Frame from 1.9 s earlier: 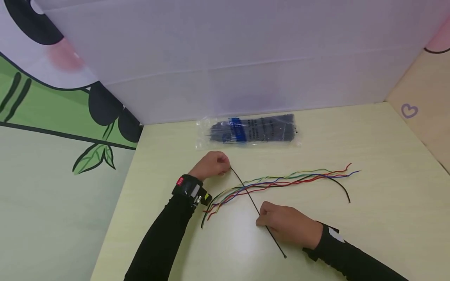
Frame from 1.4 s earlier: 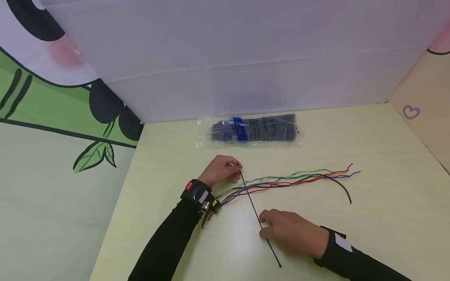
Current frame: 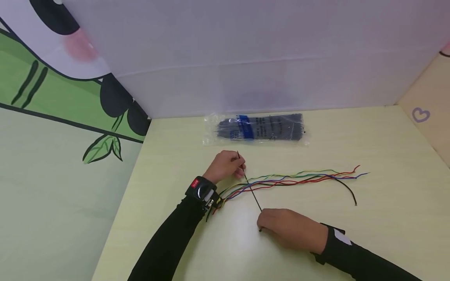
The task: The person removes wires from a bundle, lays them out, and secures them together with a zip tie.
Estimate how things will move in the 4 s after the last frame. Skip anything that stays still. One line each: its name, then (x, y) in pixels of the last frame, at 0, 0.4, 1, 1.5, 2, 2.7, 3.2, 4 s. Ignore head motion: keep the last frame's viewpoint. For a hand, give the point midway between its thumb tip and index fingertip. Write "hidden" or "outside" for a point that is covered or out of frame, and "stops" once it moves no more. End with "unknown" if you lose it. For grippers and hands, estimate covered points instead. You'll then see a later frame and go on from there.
black zip tie: (256, 199) (255, 193) (254, 192) (253, 192) (256, 193) (258, 193) (260, 195) (243, 195)
left hand: (238, 163) (244, 164) (244, 165) (245, 166) (248, 167) (248, 169) (254, 172) (249, 178)
right hand: (255, 230) (251, 188) (249, 176) (248, 176) (249, 176) (264, 170) (259, 174) (263, 170)

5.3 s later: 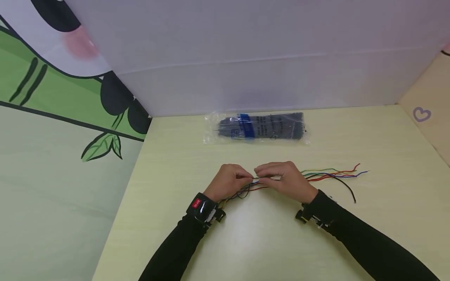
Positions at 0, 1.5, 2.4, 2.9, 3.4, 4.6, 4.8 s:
black zip tie: (247, 191) (258, 176) (272, 168) (275, 181) (270, 172) (278, 168) (279, 169)
bunch of colored wires: (277, 179) (276, 180) (279, 181) (293, 179) (293, 178) (273, 182) (274, 182)
left hand: (246, 180) (242, 182) (239, 184) (240, 183) (240, 183) (236, 187) (236, 187)
right hand: (253, 179) (261, 171) (268, 165) (246, 177) (245, 178) (256, 172) (257, 171)

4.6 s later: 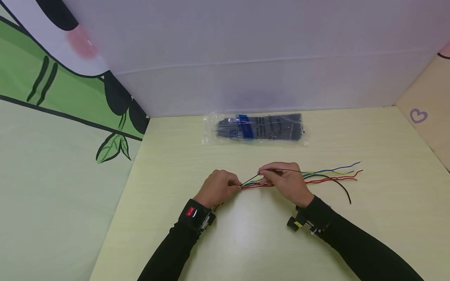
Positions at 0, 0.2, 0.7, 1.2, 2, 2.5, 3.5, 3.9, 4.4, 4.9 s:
black zip tie: (276, 169) (277, 169) (280, 170) (279, 171) (264, 196) (255, 210) (222, 229) (220, 223) (214, 225) (245, 208)
bunch of colored wires: (271, 183) (272, 183) (273, 185) (272, 186) (270, 183) (269, 183) (269, 185) (266, 174) (269, 179) (273, 164)
left hand: (234, 188) (234, 188) (233, 188) (232, 189) (230, 187) (227, 180) (222, 184) (214, 175) (219, 179) (225, 165)
right hand: (254, 172) (255, 172) (257, 171) (256, 171) (267, 185) (267, 190) (294, 185) (297, 181) (302, 177) (307, 162)

